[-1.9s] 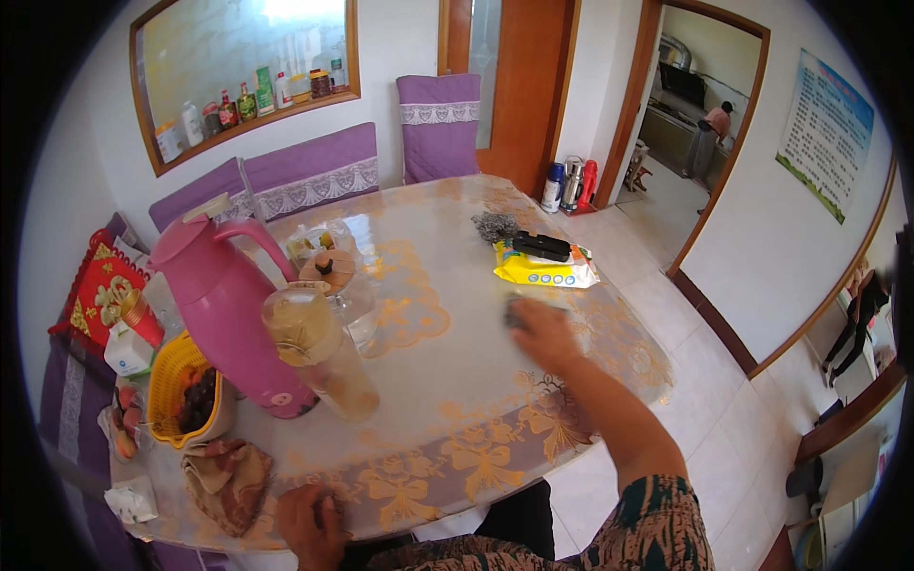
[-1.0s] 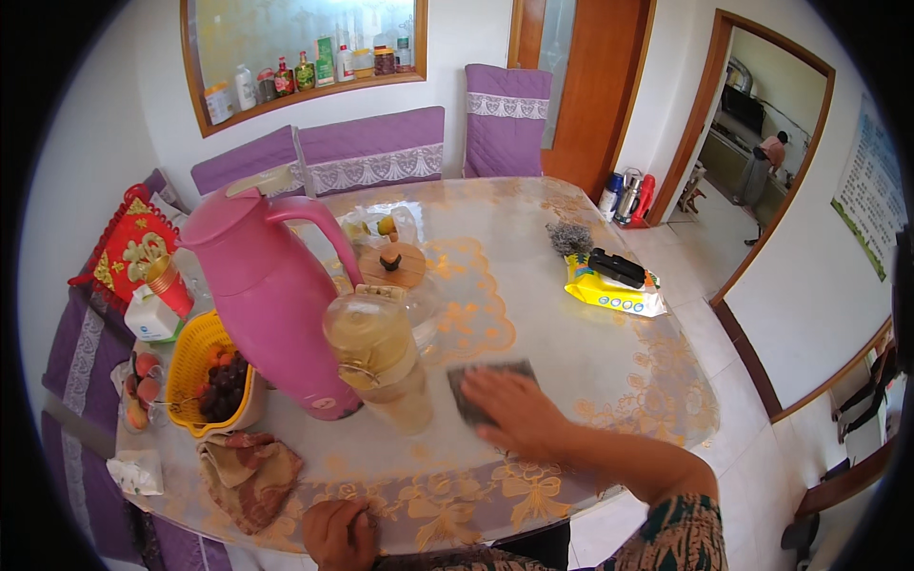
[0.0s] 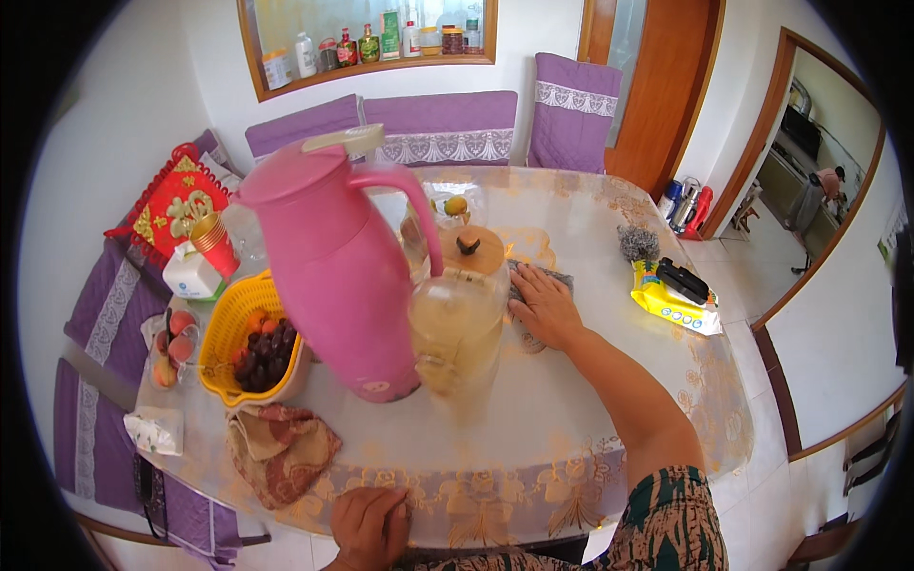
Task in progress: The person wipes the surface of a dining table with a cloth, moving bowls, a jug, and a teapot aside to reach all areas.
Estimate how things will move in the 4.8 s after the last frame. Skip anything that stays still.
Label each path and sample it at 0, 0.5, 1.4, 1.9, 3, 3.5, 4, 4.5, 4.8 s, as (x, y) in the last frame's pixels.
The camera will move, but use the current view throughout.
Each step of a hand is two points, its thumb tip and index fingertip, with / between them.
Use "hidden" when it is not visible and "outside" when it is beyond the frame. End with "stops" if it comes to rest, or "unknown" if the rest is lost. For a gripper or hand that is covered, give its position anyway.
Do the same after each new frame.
grey wiping cloth: (540, 303) (526, 434) (590, 436) (603, 423) (447, 481) (502, 410) (563, 380) (616, 401) (665, 355)
tall clear jug with beige lid: (457, 343) (457, 343) (475, 322) (474, 364) (166, 375) (170, 368) (163, 380) stops
left hand: (397, 508)/(397, 496) (402, 503)/(398, 487) (498, 374)/(437, 334) (480, 426)/(425, 366) (213, 398)/(172, 384) (210, 389)/(169, 378) (259, 465)/(221, 444) (331, 496)/(322, 477) (334, 500)/(321, 477)
right hand: (512, 303)/(514, 274) (508, 465)/(500, 419) (564, 457)/(577, 416) (585, 424)/(595, 385) (437, 516)/(421, 469) (488, 436)/(484, 392) (540, 402)/(547, 368) (595, 430)/(603, 391) (638, 358)/(658, 333)

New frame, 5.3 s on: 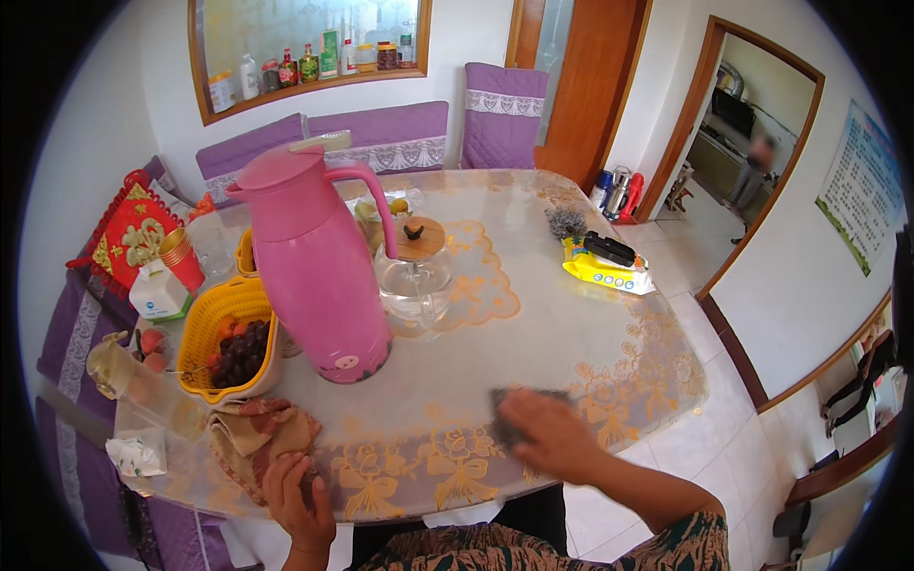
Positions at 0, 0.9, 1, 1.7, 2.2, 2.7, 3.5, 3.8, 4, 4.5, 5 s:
grey wiping cloth: (526, 414) (495, 299) (480, 301) (496, 305) stops
glass teapot with wooden lid: (416, 276) (416, 276) (416, 276) (416, 276) (416, 276) (416, 276) (416, 276) (425, 276) (422, 275) (424, 280) (449, 308)
left hand: (316, 483)/(304, 464) (324, 483)/(314, 467) (321, 484)/(311, 469) (275, 447)/(276, 429) (238, 369)/(259, 374) (237, 364)/(250, 362) (259, 441)/(242, 418) (285, 458)/(251, 424) (301, 456)/(261, 419) stops
right hand: (521, 437)/(515, 395) (477, 311)/(481, 283) (470, 312)/(470, 292) (441, 298)/(437, 306) (466, 359)/(466, 352) (469, 383)/(466, 374) (454, 290)/(452, 287) (436, 276)/(430, 301) (435, 274)/(438, 303) (456, 278)/(467, 304) (505, 322)/(516, 350)

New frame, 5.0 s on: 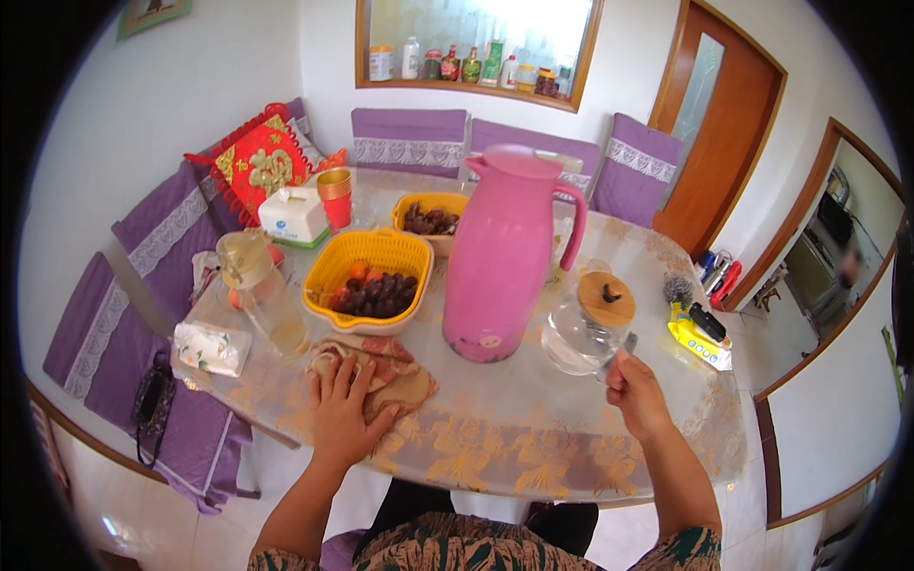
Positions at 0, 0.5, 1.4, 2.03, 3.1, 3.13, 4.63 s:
glass teapot with wooden lid: (588, 325) (527, 425) (308, 415) (336, 413) (406, 395) (407, 394) (411, 402)
left hand: (393, 410)/(370, 367) (407, 401)/(382, 358) (307, 342)/(266, 317) (268, 344)/(232, 323) (297, 269)/(303, 263) (299, 270)/(305, 265) (312, 242)/(308, 245)
right hand: (622, 352)/(621, 377) (608, 445)/(611, 475) (387, 436)/(410, 465) (411, 443)/(421, 469) (469, 431)/(479, 461) (469, 431)/(479, 460) (479, 440)/(474, 461)

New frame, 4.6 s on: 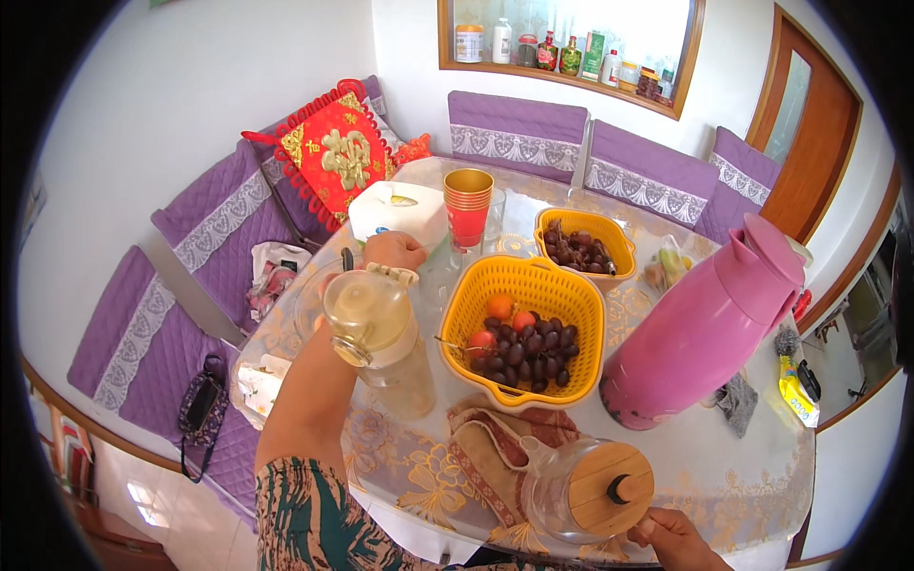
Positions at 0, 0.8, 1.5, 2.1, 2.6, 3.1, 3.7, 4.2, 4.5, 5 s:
tall clear jug with beige lid: (380, 340) (380, 340) (397, 309) (396, 309) (398, 301) stops
glass teapot with wooden lid: (588, 491) (588, 483) (557, 481) (416, 482) (407, 470) (406, 466) (378, 421) (379, 405) (379, 407) (388, 410)
brown patterned towel: (503, 451) (503, 451) (503, 451) (503, 451) (503, 451) (503, 451) (503, 451) (527, 470) (519, 456) (563, 502)
left hand: (422, 252)/(415, 255) (374, 402)/(341, 326) (425, 350)/(384, 306) (417, 360)/(381, 312) (413, 357)/(387, 300) (354, 314)/(362, 299) (422, 462)/(334, 423) (408, 450)/(327, 413) (403, 449)/(330, 416) (420, 499)/(367, 481)
right hand: (642, 520)/(626, 535) (642, 513)/(639, 536) (623, 514)/(621, 538) (480, 505)/(489, 530) (468, 493)/(478, 519) (465, 491)/(474, 515) (426, 445)/(435, 473) (487, 488)/(498, 434) (487, 482)/(479, 435) (546, 530)/(530, 499)

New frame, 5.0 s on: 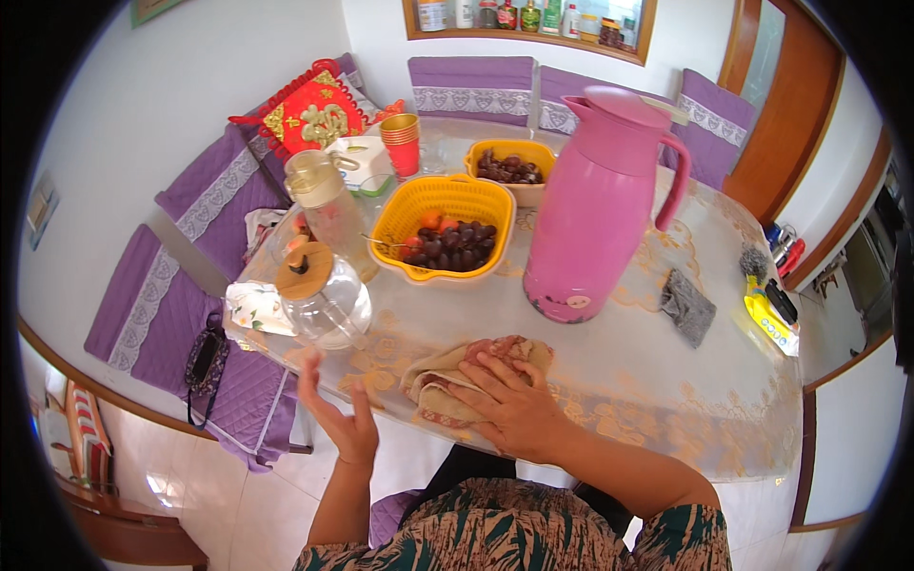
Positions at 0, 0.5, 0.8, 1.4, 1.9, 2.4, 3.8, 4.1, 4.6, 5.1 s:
brown patterned towel: (474, 380) (652, 398) (690, 411) (690, 412) (690, 412) (685, 398) (625, 278) (610, 249) (618, 270) (646, 299)
pink thermos flask: (596, 208) (596, 208) (596, 208) (568, 195) (580, 211) (569, 211) (554, 203) stops
left hand: (358, 385)/(311, 361) (587, 376)/(589, 320) (696, 250)/(666, 193) (671, 196)/(658, 185) (655, 221)/(659, 206) (589, 206)/(603, 219) (480, 396)/(473, 371) (479, 398)/(477, 376) (471, 390)/(470, 371) (472, 396)/(475, 378)
right hand: (479, 427)/(455, 387) (639, 433)/(642, 395) (673, 447)/(684, 410) (669, 445)/(681, 410) (667, 444)/(680, 409) (655, 424)/(668, 386) (596, 290)/(596, 259) (576, 252)/(576, 225) (606, 307)/(595, 278) (616, 320)/(616, 285)

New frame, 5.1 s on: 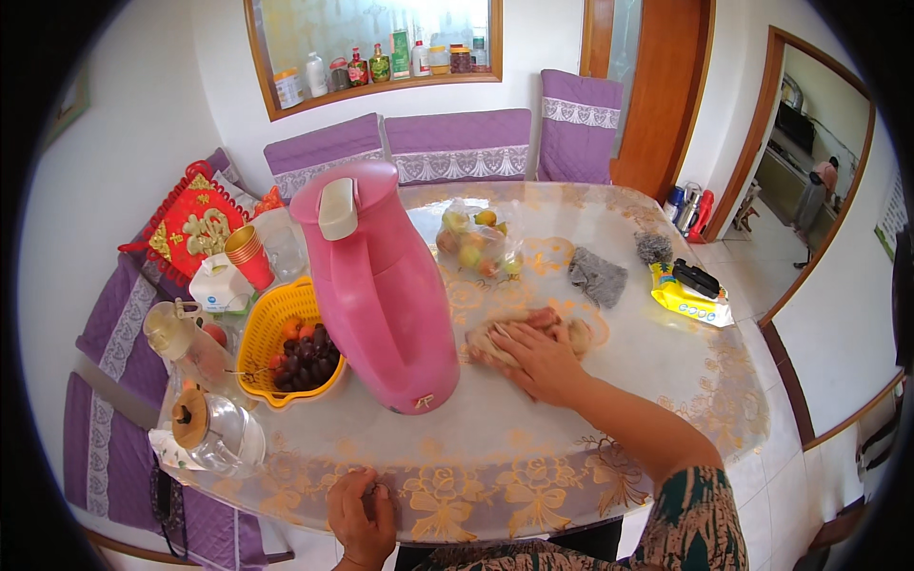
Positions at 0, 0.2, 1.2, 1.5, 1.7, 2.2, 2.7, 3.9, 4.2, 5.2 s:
grey wiping cloth: (597, 276) (597, 276) (597, 276) (597, 276) (597, 276) (586, 302) (545, 423) (644, 334) (493, 406) (338, 450)
brown patterned towel: (528, 343) (495, 305) (545, 389) (490, 303) (490, 319) stops
left hand: (377, 493)/(371, 478) (374, 494)/(369, 479) (370, 486)/(365, 472) (364, 485)/(362, 474) (365, 491)/(367, 482) (369, 491)/(368, 481) (374, 487)/(371, 476) (372, 490)/(366, 477) (375, 485)/(370, 471) (341, 549)/(319, 522)
right hand: (507, 370)/(495, 336) (460, 328)/(455, 297) (544, 407)/(540, 379) (505, 319)/(514, 292) (555, 290)/(575, 256) (591, 329)/(582, 307) (531, 454)/(540, 405) (624, 346)/(638, 321) (477, 435)/(477, 392) (357, 474)/(335, 436)

